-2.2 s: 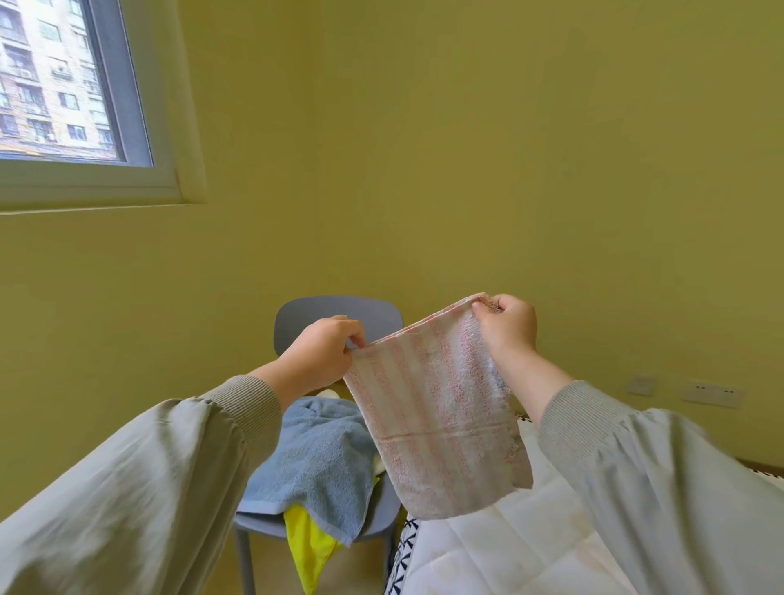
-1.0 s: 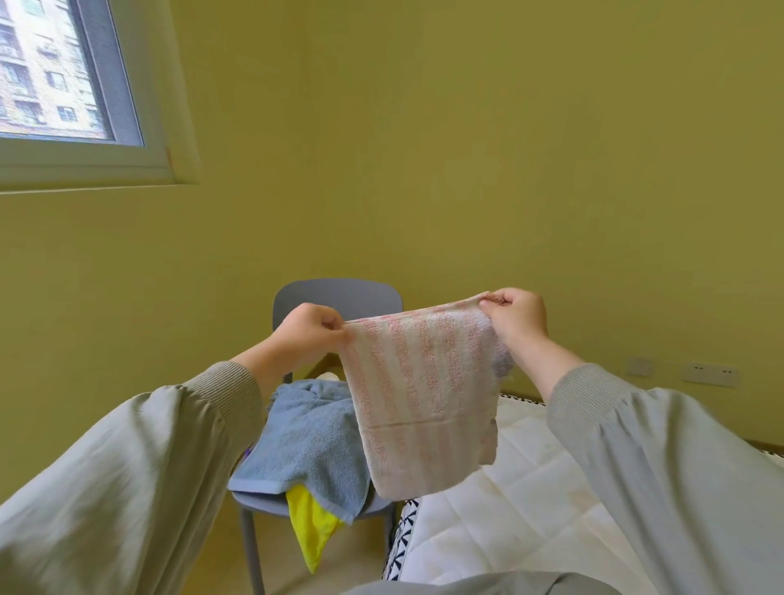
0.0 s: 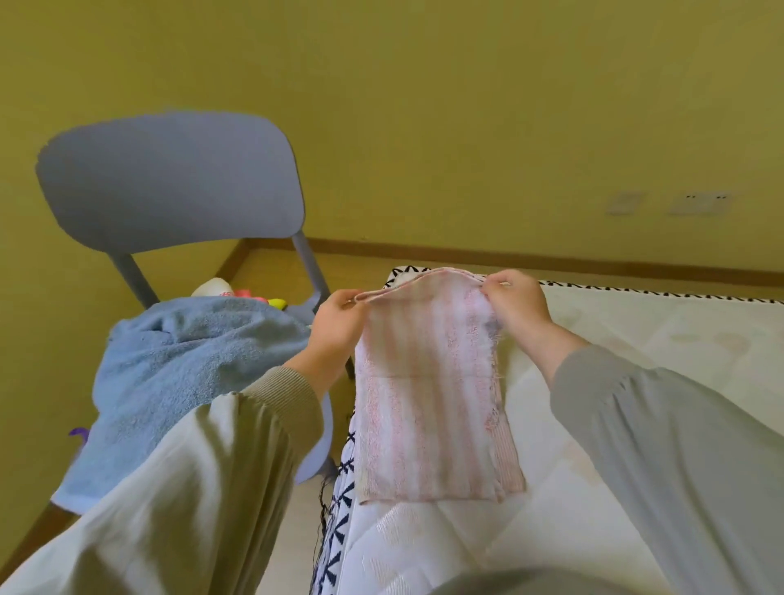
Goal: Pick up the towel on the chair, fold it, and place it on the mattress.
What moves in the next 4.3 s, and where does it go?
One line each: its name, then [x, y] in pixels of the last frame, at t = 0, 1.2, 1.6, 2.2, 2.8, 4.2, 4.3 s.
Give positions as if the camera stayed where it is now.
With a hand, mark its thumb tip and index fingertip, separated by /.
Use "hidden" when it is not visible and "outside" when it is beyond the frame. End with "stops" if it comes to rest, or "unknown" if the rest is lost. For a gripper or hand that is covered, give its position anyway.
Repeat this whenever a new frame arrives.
pink and white striped towel: [431, 390] [425, 392] [425, 395] [422, 393] [421, 391] [416, 377] [404, 367]
left hand: [362, 306]/[373, 296] [358, 428]/[376, 425] [372, 428]/[364, 439] [411, 378]/[403, 344] [405, 379]/[387, 345] [388, 370]/[360, 316] [390, 350]/[364, 292]
right hand: [489, 283]/[480, 282] [508, 420]/[495, 423] [490, 421]/[491, 408] [422, 375]/[419, 345] [427, 370]/[432, 333] [459, 343]/[442, 327] [441, 329]/[421, 314]

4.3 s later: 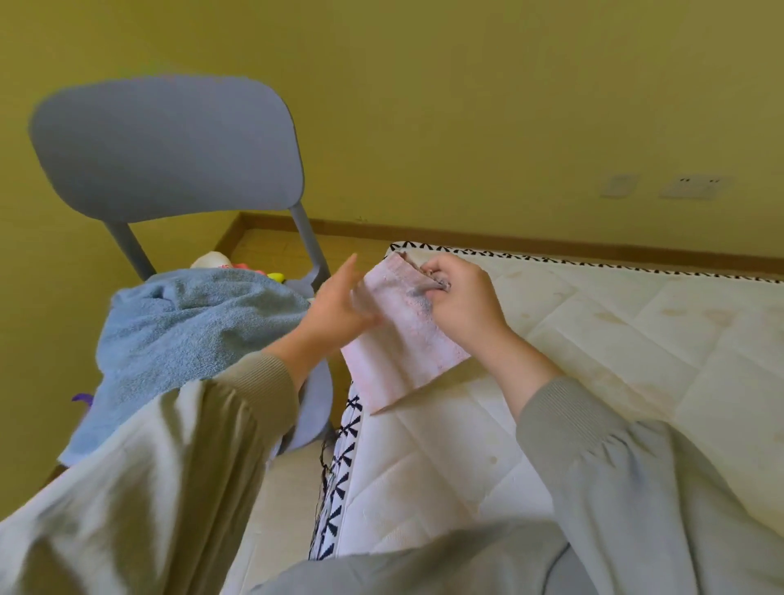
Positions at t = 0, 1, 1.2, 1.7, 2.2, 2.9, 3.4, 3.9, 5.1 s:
pink and white striped towel: [399, 331] [377, 374] [408, 392] [414, 398] [415, 398] [414, 370] [414, 395] [416, 402] [419, 408]
left hand: [385, 315]/[359, 258] [358, 321]/[365, 320] [368, 347]/[375, 344] [341, 375]/[348, 364] [373, 363]/[364, 357] [369, 351]/[378, 341] [351, 374]/[365, 366] [383, 388]/[373, 396] [388, 390]/[393, 355]
right hand: [437, 294]/[417, 278] [443, 330]/[421, 335] [450, 351]/[441, 347] [464, 368]/[467, 376] [452, 367]/[451, 364] [456, 361]/[456, 351] [473, 386]/[452, 372] [453, 369]/[451, 381] [451, 409]/[476, 367]

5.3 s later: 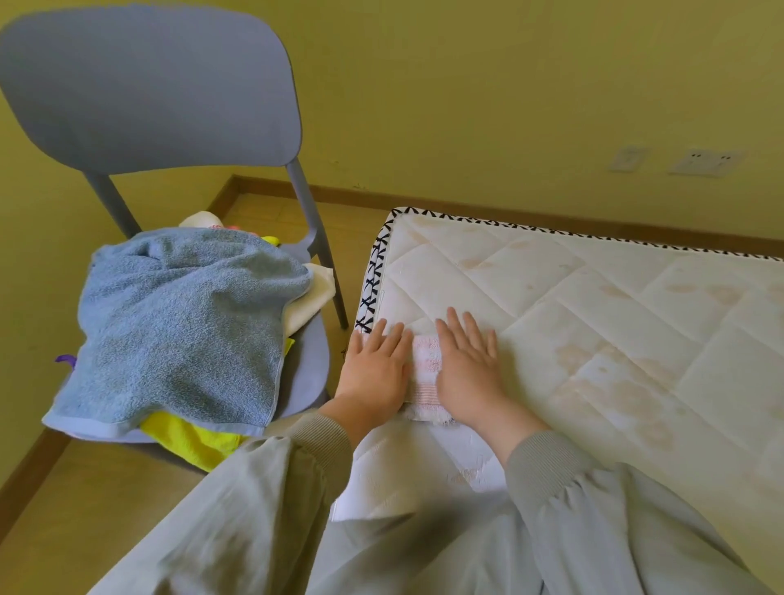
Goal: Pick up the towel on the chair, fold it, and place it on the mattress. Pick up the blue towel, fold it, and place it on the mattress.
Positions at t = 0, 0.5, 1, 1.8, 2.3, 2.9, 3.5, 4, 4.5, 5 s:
pink and white striped towel: [423, 373] [416, 376] [418, 379] [469, 329] [600, 259] [594, 282] [596, 292] stops
blue towel: [181, 329] [181, 329] [181, 329] [181, 329] [181, 329] [181, 329] [181, 329] [181, 329] [215, 333] [237, 276]
left hand: [408, 355]/[409, 322] [412, 367]/[409, 332] [399, 377]/[383, 334] [432, 361]/[429, 319] [511, 336]/[498, 305] [511, 340]/[504, 305] [469, 330]/[460, 290] [265, 323]/[274, 275] [176, 317]/[176, 323] [63, 127]/[72, 137]
right hand: [444, 361]/[440, 310] [421, 371]/[423, 333] [440, 368]/[450, 333] [491, 324]/[490, 315] [605, 293]/[598, 259] [564, 324]/[581, 288] [511, 317]/[527, 284] [345, 296]/[367, 255] [259, 331]/[272, 298] [143, 235]/[171, 177]

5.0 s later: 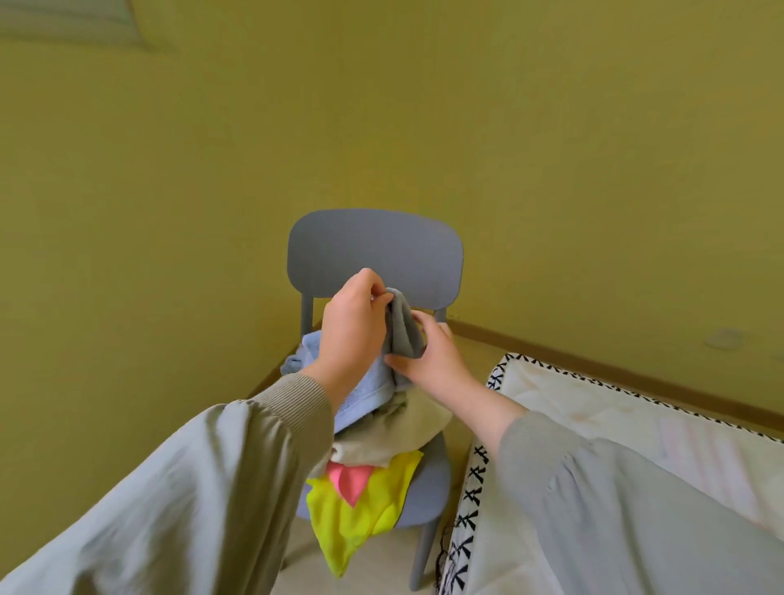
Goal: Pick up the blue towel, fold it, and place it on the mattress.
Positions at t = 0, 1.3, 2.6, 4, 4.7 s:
blue towel: [368, 374] [502, 292] [520, 204] [559, 320] [529, 414]
right hand: [385, 354]/[403, 318] outside unknown

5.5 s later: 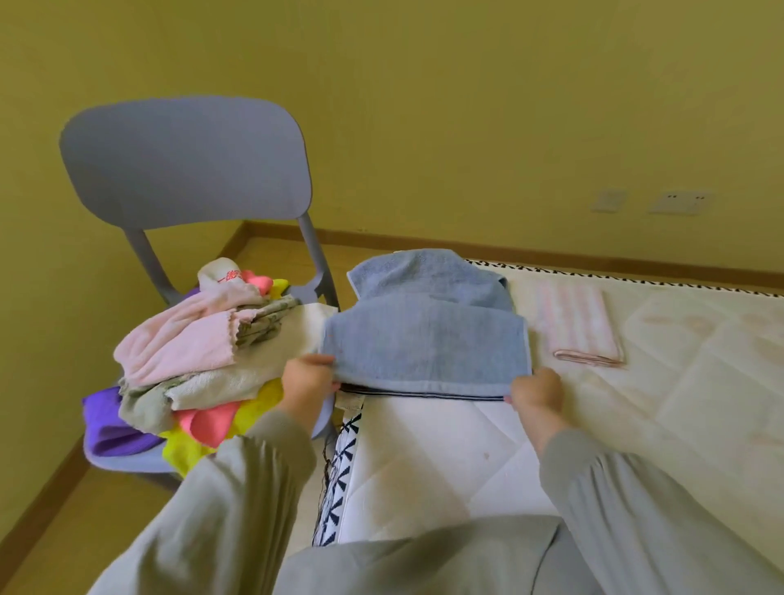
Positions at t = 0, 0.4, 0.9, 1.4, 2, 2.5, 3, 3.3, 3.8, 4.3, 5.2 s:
blue towel: [426, 329] [427, 327] [426, 329] [427, 395] [433, 389] [430, 388] [430, 385] [431, 384] [427, 384] [426, 391] [421, 390]
left hand: [322, 376]/[336, 358] [325, 374]/[340, 366] [375, 387]/[383, 379] [399, 390]/[402, 400] [415, 416]/[417, 384] [416, 414]/[415, 375] [416, 412]/[414, 375] [415, 412]/[414, 375] [371, 372]/[366, 351] [343, 334]/[333, 327] [377, 327]/[382, 315]
right hand: [519, 383]/[515, 378] [522, 375]/[521, 386] [517, 386]/[520, 391] [524, 407]/[540, 386] [496, 310]/[507, 318] [497, 301]/[501, 305] [475, 314]/[489, 319] [502, 308]/[516, 299] [422, 358]/[432, 332] [420, 364]/[431, 337] [430, 346]/[443, 328]

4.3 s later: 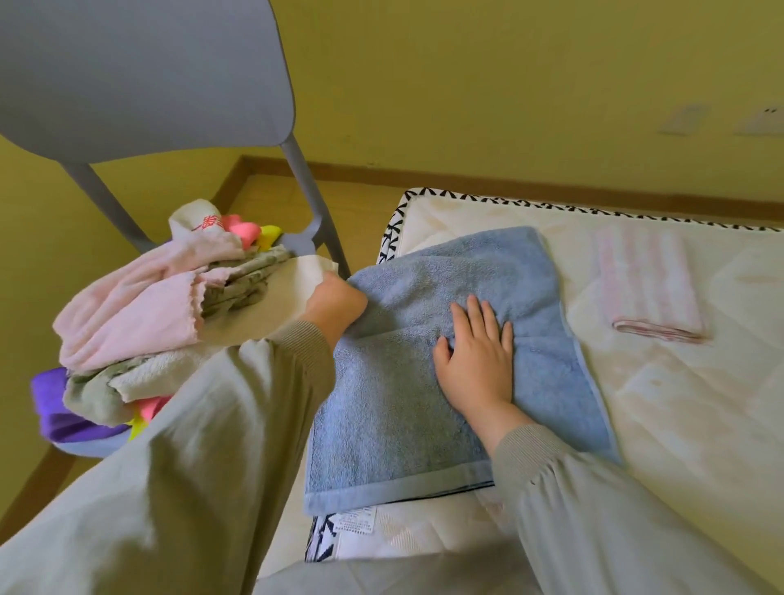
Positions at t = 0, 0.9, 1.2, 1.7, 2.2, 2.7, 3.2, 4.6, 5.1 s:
blue towel: [447, 366] [442, 366] [444, 373] [457, 365] [462, 343] [449, 331] [448, 335] [435, 350] [445, 306]
left hand: [347, 295]/[335, 285] [388, 288]/[395, 271] [410, 272]/[410, 253] [395, 251]/[397, 253] [442, 242]/[441, 211] [452, 346]/[443, 310] [447, 406]/[441, 351] [299, 388]/[329, 381] [301, 246]/[324, 226]
right hand: [442, 335]/[455, 300] [455, 313]/[471, 288] [490, 285]/[499, 281] [526, 232]/[531, 243] [532, 220]/[554, 196] [497, 339]/[510, 324] [480, 397]/[487, 357] [539, 404]/[523, 390] [588, 243]/[583, 213]

